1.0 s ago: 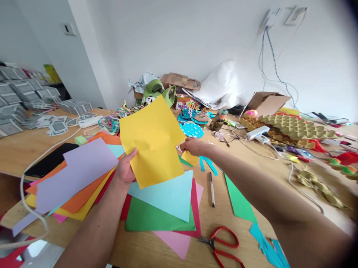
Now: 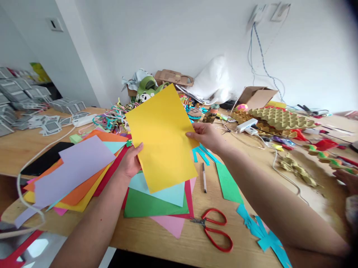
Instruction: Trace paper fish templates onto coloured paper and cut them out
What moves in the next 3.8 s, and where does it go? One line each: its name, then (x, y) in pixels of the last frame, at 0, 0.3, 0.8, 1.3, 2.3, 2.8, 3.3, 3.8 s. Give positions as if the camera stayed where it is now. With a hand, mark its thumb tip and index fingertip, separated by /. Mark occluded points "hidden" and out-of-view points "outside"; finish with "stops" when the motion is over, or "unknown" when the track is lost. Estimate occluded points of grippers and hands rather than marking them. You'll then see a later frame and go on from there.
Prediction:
large yellow paper sheet: (162, 138) (157, 150) (102, 162) (117, 177) (125, 179) (141, 184) (143, 197) (145, 195)
left hand: (145, 144)/(149, 140) (143, 151)/(145, 143) (99, 172)/(95, 160) (108, 185)/(106, 175) (121, 188)/(118, 179) (129, 189)/(125, 179) (114, 199)/(108, 190) (119, 201)/(104, 189)
right hand: (185, 135)/(182, 131) (182, 138)/(179, 136) (179, 174)/(176, 163) (177, 189)/(172, 161) (179, 160)/(176, 163) (177, 184)/(177, 185) (179, 190)/(181, 192) (180, 185)/(180, 183)

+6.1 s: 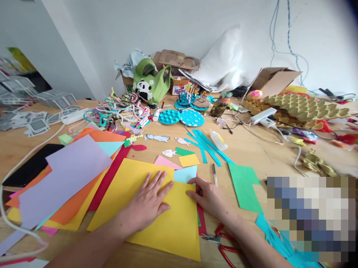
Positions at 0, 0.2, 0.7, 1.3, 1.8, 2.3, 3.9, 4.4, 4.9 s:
large yellow paper sheet: (150, 210) (151, 210) (150, 208) (156, 207) (183, 196) (182, 199) (246, 197) stops
left hand: (167, 203)/(174, 184) (168, 204)/(175, 185) (169, 206)/(177, 186) (169, 198)/(175, 177) (171, 229)/(179, 184) (157, 198)/(176, 190) (170, 211)/(175, 200) stops
right hand: (190, 192)/(189, 186) (190, 192)/(188, 185) (189, 190)/(189, 185) (194, 181)/(195, 184) (212, 169)/(213, 171) (233, 159)/(215, 174) (251, 197)/(251, 200) (233, 241)/(229, 244) (229, 238)/(230, 243)

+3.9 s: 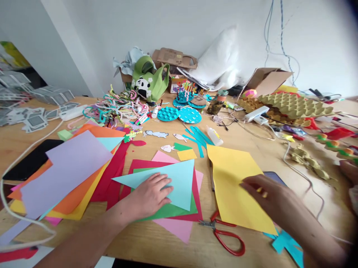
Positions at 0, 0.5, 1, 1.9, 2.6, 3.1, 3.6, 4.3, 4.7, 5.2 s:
light blue paper triangle: (171, 181) (171, 181) (171, 181) (170, 180) (176, 170) (166, 183) (168, 183) (167, 189) (168, 190) (173, 179)
left hand: (169, 201)/(174, 191) (170, 200)/(173, 191) (169, 202)/(173, 192) (169, 209)/(174, 186) (148, 175)/(164, 167) (145, 173)/(162, 168) (151, 186)/(160, 184) (152, 201)/(158, 202) (149, 201)/(154, 205) (145, 184)/(159, 178)
right hand: (243, 185)/(243, 188) (226, 226)/(223, 229) (223, 223)/(223, 228) (187, 206)/(186, 204) (204, 173)/(195, 165) (195, 203)/(181, 193) (195, 194)/(183, 189) (193, 195)/(184, 193) (193, 196)/(184, 194) (205, 196)/(195, 185)

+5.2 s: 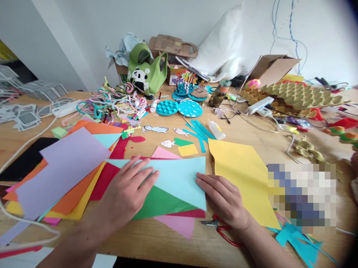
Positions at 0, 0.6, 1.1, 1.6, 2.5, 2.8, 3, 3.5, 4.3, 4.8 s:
light blue paper triangle: (175, 177) (176, 185) (175, 187) (178, 184) stops
left hand: (145, 183)/(160, 176) (138, 159)/(140, 148) (145, 162)/(148, 151) (167, 186)/(176, 178) (169, 194)/(173, 185) stops
right hand: (208, 193)/(197, 183) (193, 179)/(197, 187) (191, 182)/(194, 185) (191, 181)/(189, 179) (193, 190)/(192, 187) (192, 188)/(195, 188) (190, 183)/(192, 183) (197, 153)/(192, 145) (197, 153)/(193, 146) (196, 150)/(196, 146)

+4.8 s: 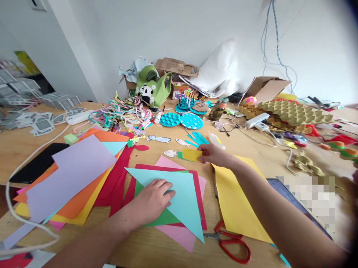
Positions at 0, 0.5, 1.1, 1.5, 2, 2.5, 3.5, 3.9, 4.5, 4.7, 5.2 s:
small yellow paper rectangle: (192, 155) (190, 164) (192, 151) stops
white paper fish template: (170, 153) (170, 153) (170, 153) (170, 153) (170, 150) (181, 180) (183, 178) stops
left hand: (170, 203)/(174, 195) (170, 200)/(173, 196) (172, 193)/(175, 196) (173, 194)/(174, 195) (170, 194)/(174, 195) (174, 192)/(183, 186) (182, 197)/(186, 184) stops
right hand: (197, 160)/(198, 157) (194, 166)/(197, 159) (197, 152)/(198, 148) (174, 155)/(175, 153) (178, 152)/(177, 151) (190, 180)/(189, 181) (191, 182)/(191, 179) (193, 183)/(193, 178) stops

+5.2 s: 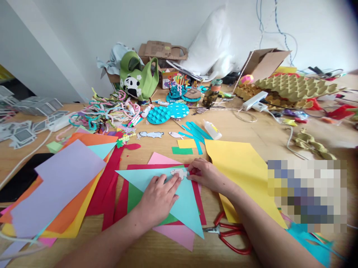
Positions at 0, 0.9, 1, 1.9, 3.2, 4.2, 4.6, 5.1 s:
ballpoint pen: hidden hidden hidden (215, 179) (199, 151) (194, 154) (209, 159) (218, 159)
right hand: (190, 175)/(190, 174) (189, 176)/(190, 174) (189, 176)/(190, 174) (217, 180)/(219, 186) (190, 175)/(189, 169) (190, 174)/(186, 169) (209, 165)/(204, 158) (220, 153)/(220, 158)

